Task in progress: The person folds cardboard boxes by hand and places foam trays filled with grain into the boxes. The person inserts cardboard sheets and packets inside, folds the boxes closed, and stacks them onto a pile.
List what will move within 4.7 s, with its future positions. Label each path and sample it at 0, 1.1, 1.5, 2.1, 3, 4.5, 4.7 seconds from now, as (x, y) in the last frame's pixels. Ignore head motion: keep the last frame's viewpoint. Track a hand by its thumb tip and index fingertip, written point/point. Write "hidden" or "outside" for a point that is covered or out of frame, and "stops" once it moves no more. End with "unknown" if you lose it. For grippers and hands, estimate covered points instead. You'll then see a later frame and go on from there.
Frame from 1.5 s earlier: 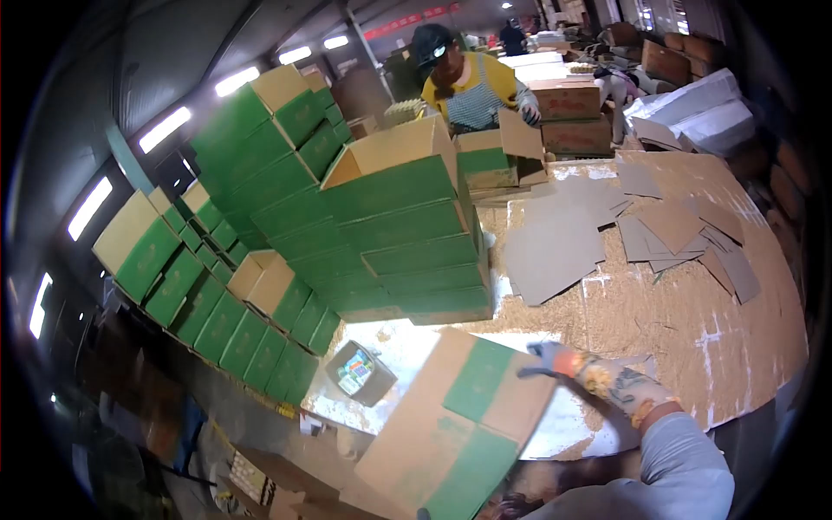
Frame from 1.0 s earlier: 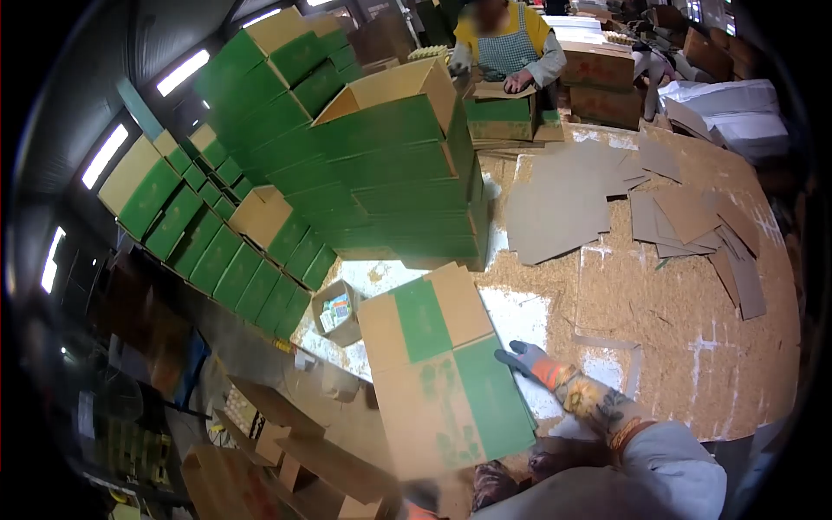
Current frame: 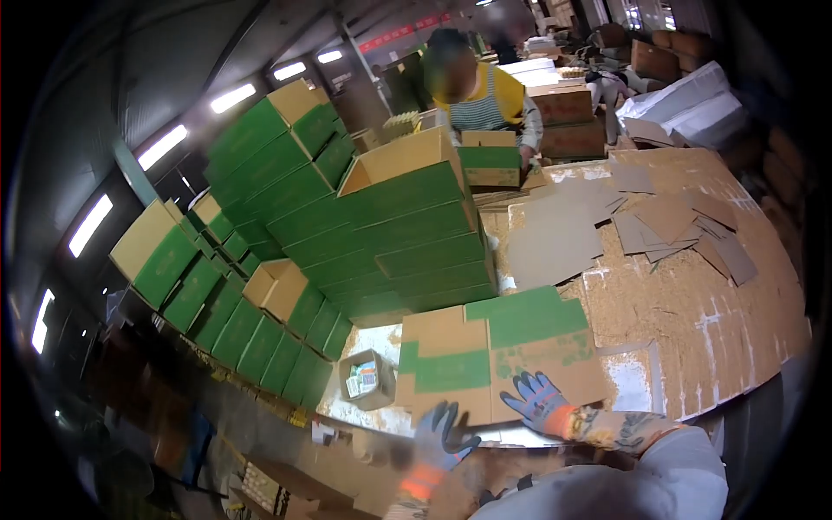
green and brown cardboard box: (497, 357) (463, 315) (471, 320) (476, 327) (481, 324) (476, 372) (480, 375)
white foam tray of grain: hidden hidden hidden hidden (701, 398) (473, 300) (482, 310)
left hand: (475, 437)/(459, 407) (423, 323)/(414, 295) (439, 332)/(401, 291) (418, 327)/(413, 321) (423, 315)/(430, 278) (405, 309)/(405, 291) (405, 303)/(410, 291)
right hand: (523, 414)/(505, 391) (518, 366)/(487, 325) (487, 292)/(476, 258) (527, 307)/(536, 279) (683, 399)/(699, 406) (495, 285)/(486, 279) (501, 300)/(498, 287)

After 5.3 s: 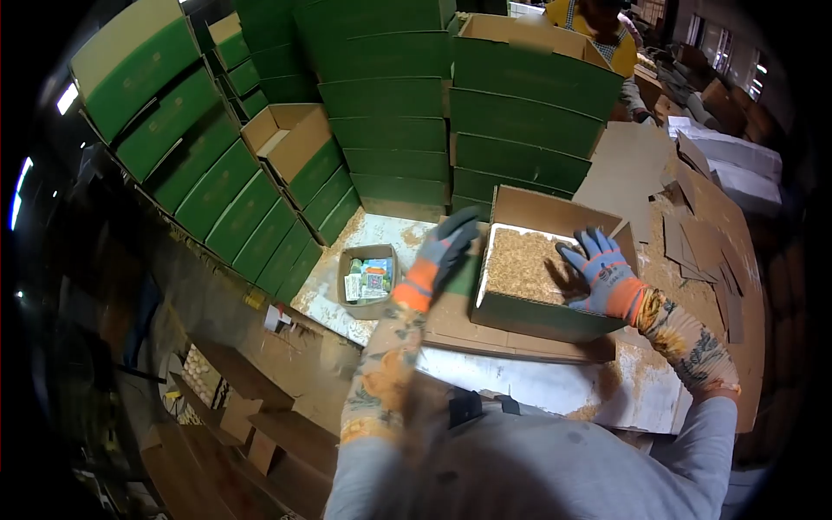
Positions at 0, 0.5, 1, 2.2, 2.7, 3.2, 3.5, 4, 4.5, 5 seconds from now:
green and brown cardboard box: (546, 279) (546, 279) (546, 279) (560, 281) (563, 283) (557, 282) (613, 260) (664, 74) (510, 38) (505, 24)
green and brown cardboard box: (462, 325) (462, 325) (462, 325) (462, 325) (462, 325) (462, 325) (462, 325) (462, 325) (462, 325) (477, 298)
white foam tray of grain: (533, 268) (510, 280) (510, 280) (510, 280) (510, 280) hidden hidden hidden hidden hidden
brown cardboard sheet: hidden (656, 201) (618, 205) (578, 265) (565, 279) (557, 289) (617, 270) hidden hidden hidden
small printed packet: hidden (374, 269) (431, 200) hidden hidden hidden hidden hidden hidden hidden
left hand: (463, 233)/(458, 212) (368, 266)/(362, 259) (430, 206)/(427, 183) (494, 265)/(504, 257) (475, 253)/(485, 241) (526, 284)/(508, 265) (574, 234)/(564, 215) (457, 73)/(442, 63) (478, 98)/(444, 75) (505, 367)/(522, 327)
right hand: (571, 300)/(566, 241) (611, 263)/(613, 221) (616, 233)/(641, 212) (623, 307)/(612, 309) (588, 285)/(583, 238) (595, 294)/(603, 275) (648, 291)/(633, 280) (697, 151)/(672, 137) (610, 91)/(596, 87) (549, 366)/(551, 324)

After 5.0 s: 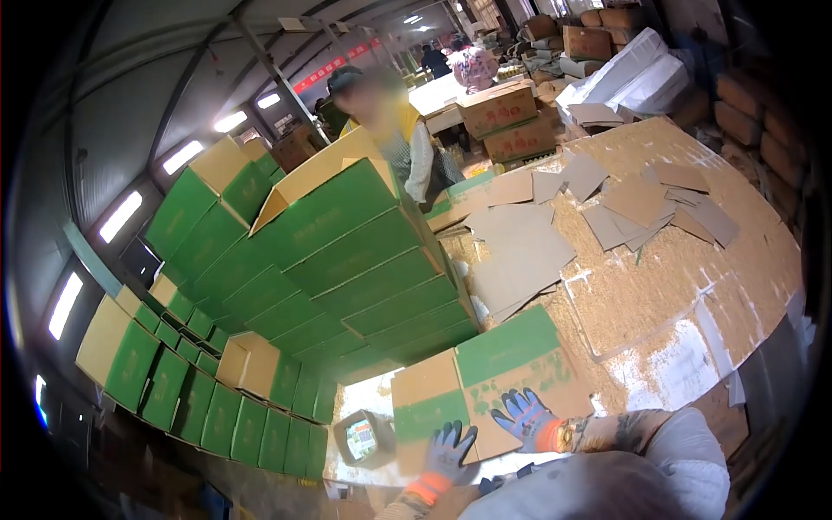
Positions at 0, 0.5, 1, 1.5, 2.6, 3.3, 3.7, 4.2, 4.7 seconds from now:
green and brown cardboard box: (484, 393) (474, 383) (426, 375) (464, 370) (453, 388) (457, 384) (462, 387) (470, 384) (480, 415)
white foam tray of grain: (624, 312) (624, 312) (624, 312) (624, 312) (624, 312) (621, 368) (626, 368) (638, 308) (475, 341)
left hand: (477, 461)/(474, 426) (391, 406)/(406, 400) (345, 395)/(325, 355) (382, 377)/(376, 358) (374, 423)/(376, 406) (392, 402)/(389, 377) (400, 399)/(394, 377) (411, 387)/(407, 374) (420, 381)/(421, 369)
right hand: (517, 441)/(498, 411) (482, 379)/(460, 342) (532, 389)/(519, 381) (497, 358)/(488, 331) (532, 408)/(528, 360) (627, 346)/(637, 327) (636, 350)/(648, 341) (662, 289)/(655, 266) (499, 306)/(480, 288)

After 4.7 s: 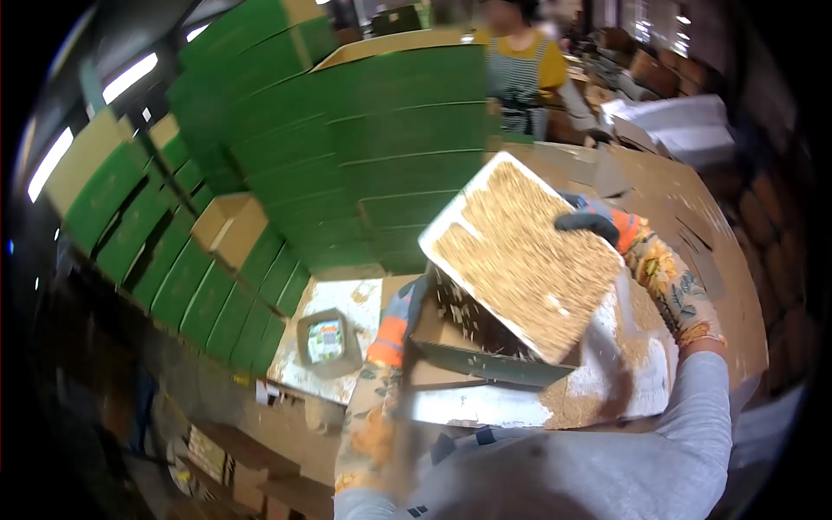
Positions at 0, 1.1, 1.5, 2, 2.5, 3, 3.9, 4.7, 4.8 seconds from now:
green and brown cardboard box: (474, 344) (510, 313) (510, 313) (510, 313) (526, 311) (495, 299) (477, 323) (513, 301) (528, 284)
white foam tray of grain: (523, 256) (501, 316) (538, 299) (538, 299) (538, 299) (538, 299) hidden hidden hidden
brown cardboard sheet: hidden hidden (557, 206) (530, 223) (537, 216) (537, 219) (472, 319) (512, 307) (529, 292)
small printed packet: hidden (324, 322) (404, 285) (582, 197) (614, 241) (614, 241) hidden hidden hidden
left hand: (428, 289)/(429, 278) (332, 331)/(318, 324) (318, 330)/(309, 324) (471, 288)/(464, 236) (470, 325)/(464, 319) (429, 328)/(415, 300) (421, 310)/(414, 290) (465, 316)/(445, 294) (475, 297)/(462, 273)
right hand: (563, 228)/(538, 209) (513, 337)/(521, 324) (575, 237)/(576, 226) (548, 241)/(566, 209) (561, 262)/(560, 229) (554, 258)/(546, 231) (539, 334)/(536, 334) (549, 315)/(541, 303) (570, 297)/(556, 289)

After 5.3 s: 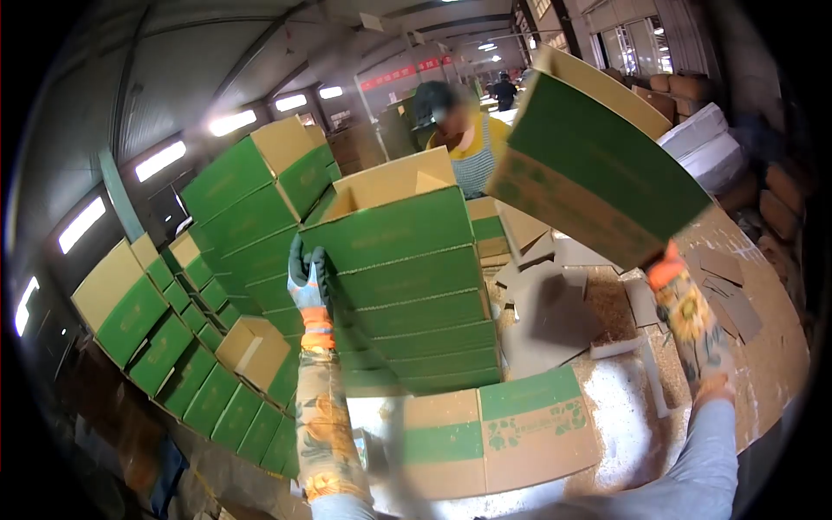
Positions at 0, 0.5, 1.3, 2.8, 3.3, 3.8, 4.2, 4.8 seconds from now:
green and brown cardboard box: (598, 162) (367, 176) stops
green and brown cardboard box: (494, 435) (494, 435) (506, 430) (481, 446) (487, 432) (495, 432) (494, 416) (487, 428)
left hand: (317, 253)/(302, 241) (329, 282)/(290, 269) (415, 454)/(431, 439) (410, 420)/(425, 421) (441, 465)/(432, 449) (404, 437)/(412, 433) (403, 445)/(412, 431) (413, 444)/(421, 445)
right hand: (619, 254)/(603, 240) (475, 216)/(483, 195) (514, 425)/(511, 408) (505, 462)/(514, 406) (558, 459)/(562, 411) (574, 447)/(573, 419) (561, 390)/(555, 366) (658, 393)/(666, 377)

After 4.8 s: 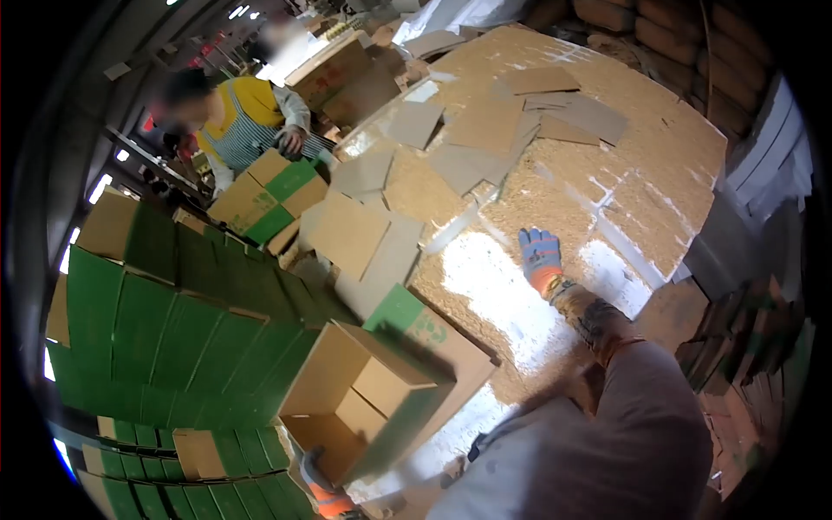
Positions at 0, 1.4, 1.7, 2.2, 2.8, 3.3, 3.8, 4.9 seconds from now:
green and brown cardboard box: (358, 403) (404, 439) (391, 404) (372, 381) (372, 381) (372, 381) (379, 374) (376, 383)
white foam tray of grain: (539, 221) (349, 399) (362, 387) (366, 392) (383, 382) (383, 382) (383, 382) hidden
brown cardboard sheet: hidden hidden hidden hidden (383, 262) (419, 221) (420, 248) (372, 383)
small printed packet: hidden (310, 480) (310, 480) (306, 482) (330, 439) (366, 375) (366, 375) hidden
left hand: (313, 455)/(321, 450) (306, 419)/(304, 402) (302, 411)/(305, 397) (303, 449)/(291, 442) (298, 469)/(293, 471) (312, 424)/(279, 402) (329, 422)/(319, 401) (326, 425)/(316, 406)
right hand: (526, 254)/(524, 234) (309, 404)/(302, 381) (342, 371)/(333, 353) (400, 393)/(400, 373) (393, 261)/(403, 225) (424, 203)/(439, 187) (464, 281)/(462, 260) (410, 403)/(374, 388)

